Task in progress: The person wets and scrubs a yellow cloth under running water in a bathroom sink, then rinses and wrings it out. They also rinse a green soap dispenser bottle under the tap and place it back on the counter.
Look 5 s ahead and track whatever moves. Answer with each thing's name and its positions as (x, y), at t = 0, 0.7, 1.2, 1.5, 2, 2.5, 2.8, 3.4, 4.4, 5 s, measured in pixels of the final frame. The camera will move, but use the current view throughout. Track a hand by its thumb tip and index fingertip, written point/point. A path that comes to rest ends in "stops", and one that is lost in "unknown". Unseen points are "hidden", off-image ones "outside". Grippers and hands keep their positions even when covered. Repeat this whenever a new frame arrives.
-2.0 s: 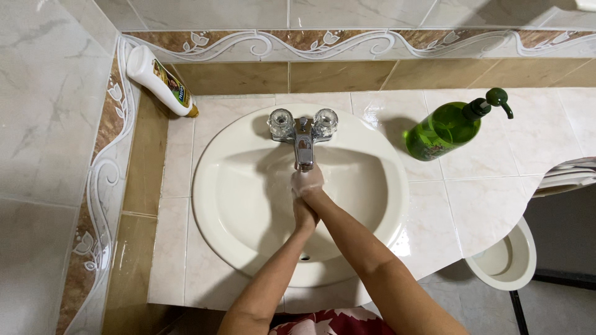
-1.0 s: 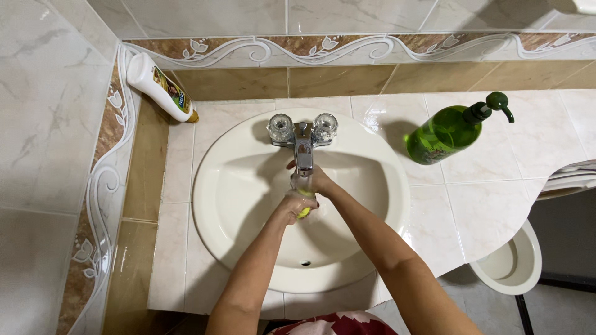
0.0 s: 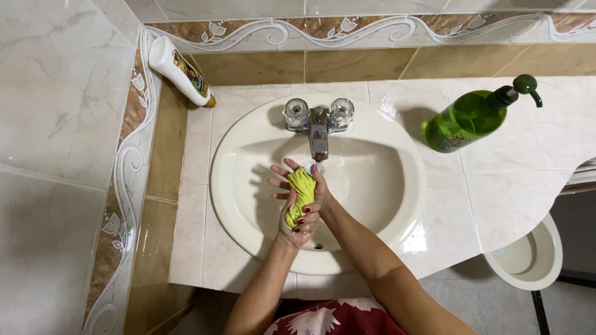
yellow cloth: (300, 195) (303, 193) hidden hidden hidden hidden (315, 199) (206, 191) (200, 205) (200, 205)
green soap dispenser bottle: (468, 120) (468, 120) (468, 120) (468, 120) (468, 120) (468, 120) (468, 120) (460, 121) (341, 186) (331, 182)
left hand: (294, 186)/(306, 202) (318, 197)/(316, 200) (312, 215)/(310, 210) (315, 218)/(313, 214) (316, 221)/(311, 218) (321, 222)/(309, 217) (324, 219)/(312, 198) (225, 205)/(194, 200) (331, 202)/(316, 170) (303, 170)/(305, 163)
right hand: (310, 161)/(282, 159) (285, 155)/(295, 172) (290, 176)/(286, 190) (287, 182)/(291, 191) (299, 191)/(303, 195) (308, 190)/(310, 195) (339, 189)/(339, 178) (466, 94)/(492, 92) (329, 192)/(336, 176) (305, 186)/(310, 175)

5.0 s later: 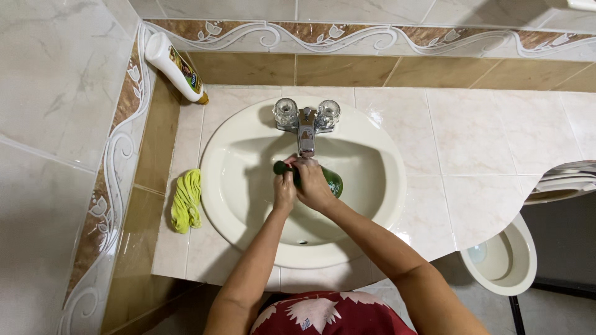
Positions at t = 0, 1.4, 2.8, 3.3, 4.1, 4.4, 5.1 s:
green soap dispenser bottle: (319, 180) (317, 180) (312, 179) (329, 184) (308, 179) stops
left hand: (292, 167)/(294, 161) (308, 158)/(303, 157) (295, 160)/(296, 159) (312, 160)/(312, 164) (280, 154)/(279, 164) (277, 157)/(273, 166) (274, 162)/(270, 169)
right hand: (294, 182)/(298, 171) (314, 160)/(313, 161) (315, 204)/(315, 162) (330, 203)/(327, 165) (309, 170)/(312, 165) (309, 168)/(312, 174) (314, 170)/(311, 162)

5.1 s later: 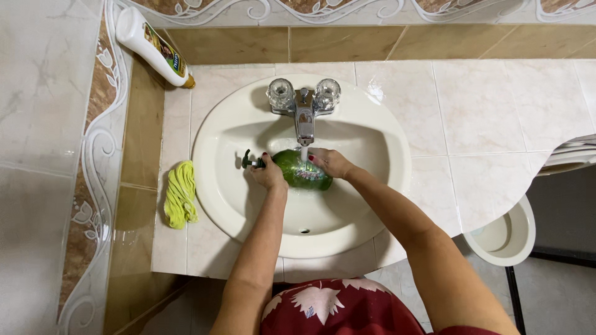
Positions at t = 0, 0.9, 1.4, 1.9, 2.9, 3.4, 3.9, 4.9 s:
left hand: (265, 152)/(262, 159) (274, 147)/(271, 153) (271, 144)/(263, 151) (272, 145)/(266, 151) (276, 144)/(270, 151) (275, 146)/(271, 155) (276, 147)/(270, 155) (271, 147)/(265, 154)
right hand: (309, 159)/(306, 150) (317, 179)/(308, 151) (320, 173)/(310, 148) (319, 172)/(311, 149) (292, 152)/(296, 153) (318, 157)/(319, 155) (321, 175)/(319, 149) (309, 170)/(308, 151)

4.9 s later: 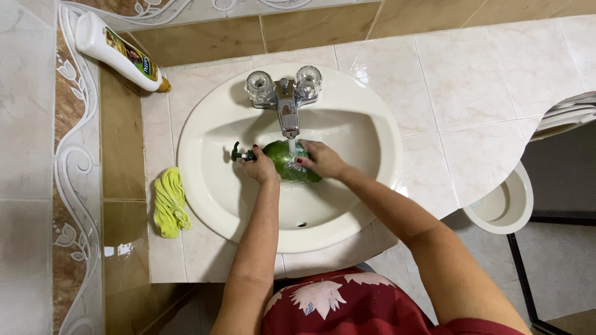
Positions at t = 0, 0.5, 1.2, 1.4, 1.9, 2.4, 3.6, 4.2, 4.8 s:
left hand: (256, 145)/(252, 152) (253, 143)/(249, 152) (254, 143)/(250, 151) (252, 145)/(248, 153) (251, 143)/(244, 150) (252, 144)/(245, 151) (254, 143)/(250, 150) (255, 140)/(251, 148) (264, 139)/(256, 141)
right hand: (297, 164)/(295, 144) (278, 155)/(276, 147) (316, 178)/(308, 161) (309, 178)/(303, 163) (319, 172)/(309, 162) (315, 174)/(311, 167) (315, 175)/(314, 163) (279, 142)/(284, 135) (295, 186)/(293, 141)

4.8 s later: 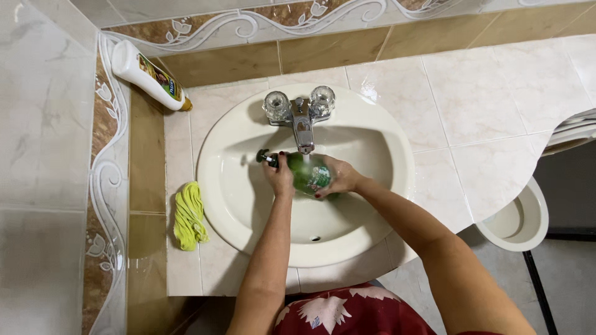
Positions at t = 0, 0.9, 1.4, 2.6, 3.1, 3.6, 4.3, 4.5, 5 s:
green soap dispenser bottle: (310, 174) (309, 173) (325, 172) (354, 185) (344, 184) (301, 173) (297, 187) (309, 195) (353, 183)
left hand: (282, 151)/(275, 153) (288, 150)/(280, 152) (303, 147)/(296, 150) (299, 158)/(303, 160) (298, 151)/(299, 156) (249, 157)/(265, 164) (267, 160)/(283, 174) (294, 163)/(304, 179) (345, 167)/(345, 175)
right hand: (312, 196)/(310, 153) (305, 191)/(307, 155) (328, 191)/(323, 148) (359, 195)/(357, 168) (347, 198)/(346, 165) (311, 197)/(300, 154) (311, 172)/(320, 183) (325, 191)/(321, 178) (330, 206)/(351, 153)

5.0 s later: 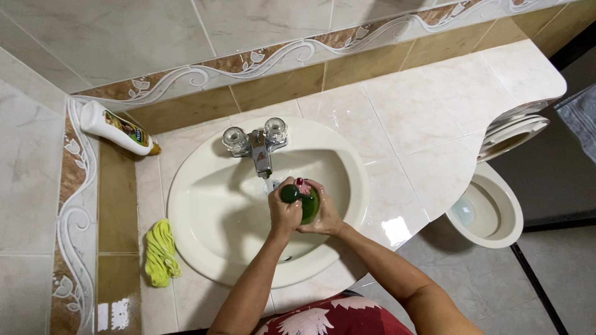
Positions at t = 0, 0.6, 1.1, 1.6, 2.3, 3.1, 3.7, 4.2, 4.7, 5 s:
green soap dispenser bottle: (304, 202) (353, 130) (352, 89) stops
left hand: (299, 189)/(298, 196) (310, 190)/(304, 182) (258, 193)/(271, 196) (257, 178)/(268, 179) (270, 177)/(265, 173) (256, 210)/(254, 208) (254, 210)/(246, 207) (247, 201)/(245, 205) (253, 195)/(257, 201) (235, 222)/(227, 216)
right hand: (291, 227)/(304, 176) (338, 143)/(368, 115) (336, 98)/(372, 75) (273, 184)/(266, 179) (263, 179)/(264, 180) (246, 149)/(235, 152) (230, 147)/(235, 144) (216, 163)/(215, 139) (258, 199)/(254, 208) (270, 220)/(263, 203)

